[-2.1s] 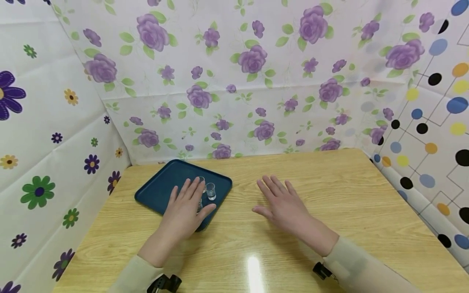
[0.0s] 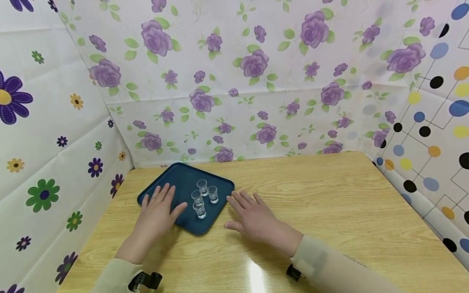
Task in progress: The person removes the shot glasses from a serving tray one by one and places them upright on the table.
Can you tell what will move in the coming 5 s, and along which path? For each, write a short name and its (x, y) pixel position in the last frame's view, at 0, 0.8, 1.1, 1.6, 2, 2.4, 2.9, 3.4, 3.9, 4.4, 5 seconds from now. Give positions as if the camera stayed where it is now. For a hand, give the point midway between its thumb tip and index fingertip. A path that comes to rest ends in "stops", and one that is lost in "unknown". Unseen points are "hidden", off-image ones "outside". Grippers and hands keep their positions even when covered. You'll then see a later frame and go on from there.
dark teal serving tray: (185, 195) (185, 195) (185, 195) (185, 195) (186, 195) (187, 195) (191, 196) (196, 197) (201, 197) (207, 197) (215, 195)
clear shot glass: (199, 209) (199, 209) (199, 209) (199, 209) (199, 209) (201, 209) (208, 208) (215, 208) (224, 207) (232, 205) (244, 201)
clear shot glass: (213, 195) (213, 195) (213, 195) (213, 195) (213, 195) (215, 194) (220, 193) (226, 192) (232, 191) (238, 189) (247, 184)
clear shot glass: (196, 198) (196, 198) (196, 198) (196, 198) (196, 198) (199, 198) (204, 197) (210, 197) (218, 196) (225, 195) (236, 192)
clear shot glass: (202, 187) (202, 187) (202, 187) (202, 187) (202, 187) (204, 187) (208, 186) (214, 186) (219, 185) (225, 184) (233, 181)
left hand: (179, 194) (175, 197) (172, 199) (171, 203) (172, 205) unknown

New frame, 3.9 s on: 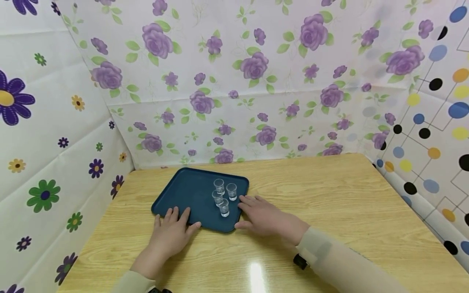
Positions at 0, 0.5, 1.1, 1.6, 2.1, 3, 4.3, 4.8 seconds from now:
dark teal serving tray: (201, 199) (207, 198) (215, 196) (219, 196) (224, 195) (228, 194) stops
clear shot glass: (224, 208) (231, 206) (243, 202) (249, 200) (254, 198) (259, 196) stops
clear shot glass: (232, 192) (238, 190) (247, 185) (251, 184) (254, 182) (258, 180) stops
clear shot glass: (218, 197) (225, 196) (235, 194) (240, 193) (244, 191) (248, 190) stops
clear shot glass: (219, 186) (225, 185) (233, 182) (237, 182) (240, 181) (244, 179) stops
right hand: (234, 212) (241, 209) (250, 203) (254, 201) (258, 200) (262, 198) (262, 193) (262, 193)

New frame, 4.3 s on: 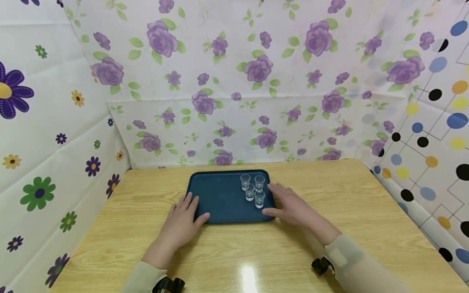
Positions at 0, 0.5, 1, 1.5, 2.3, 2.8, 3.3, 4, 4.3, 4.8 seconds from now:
clear shot glass: (259, 199) (259, 199) (259, 199) (259, 199) (259, 199) (259, 199) (260, 199) (267, 193) (276, 190) (293, 184)
right hand: (262, 196) (262, 196) (262, 196) (260, 197) (256, 195) (255, 195) (255, 195) (262, 189) (270, 186) (287, 180)

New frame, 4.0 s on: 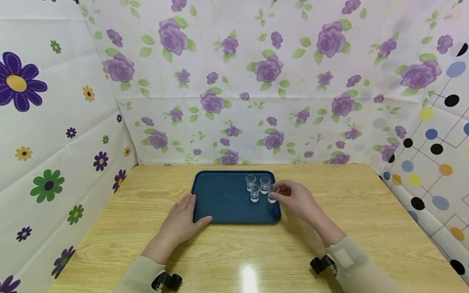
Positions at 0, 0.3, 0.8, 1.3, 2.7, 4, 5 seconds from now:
clear shot glass: (273, 195) (282, 192) (299, 187) (309, 185) (310, 186) hidden (310, 186)
right hand: (268, 190) (276, 188) (293, 183) (303, 181) (305, 179) (268, 175) (261, 178)

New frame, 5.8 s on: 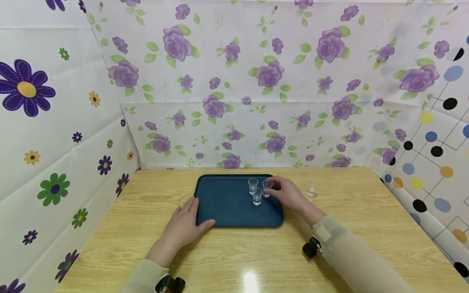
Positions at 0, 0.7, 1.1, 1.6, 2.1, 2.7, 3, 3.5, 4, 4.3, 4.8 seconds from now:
clear shot glass: (267, 188) (269, 188) (275, 186) (282, 190) (300, 189) (318, 187) (327, 186) (329, 188) (326, 190) stops
right hand: (261, 185) (262, 184) (268, 182) (275, 186) (292, 185) (310, 181) (318, 181) (321, 181) (319, 182) stops

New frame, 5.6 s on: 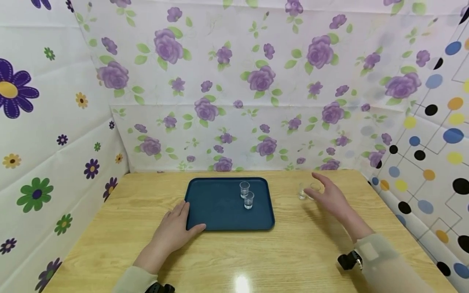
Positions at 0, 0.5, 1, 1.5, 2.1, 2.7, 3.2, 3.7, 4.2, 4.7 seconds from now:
right hand: (304, 179) (291, 177) (271, 178) (255, 187) (247, 190) (246, 194) (244, 195) (243, 196) (244, 196) (248, 195)

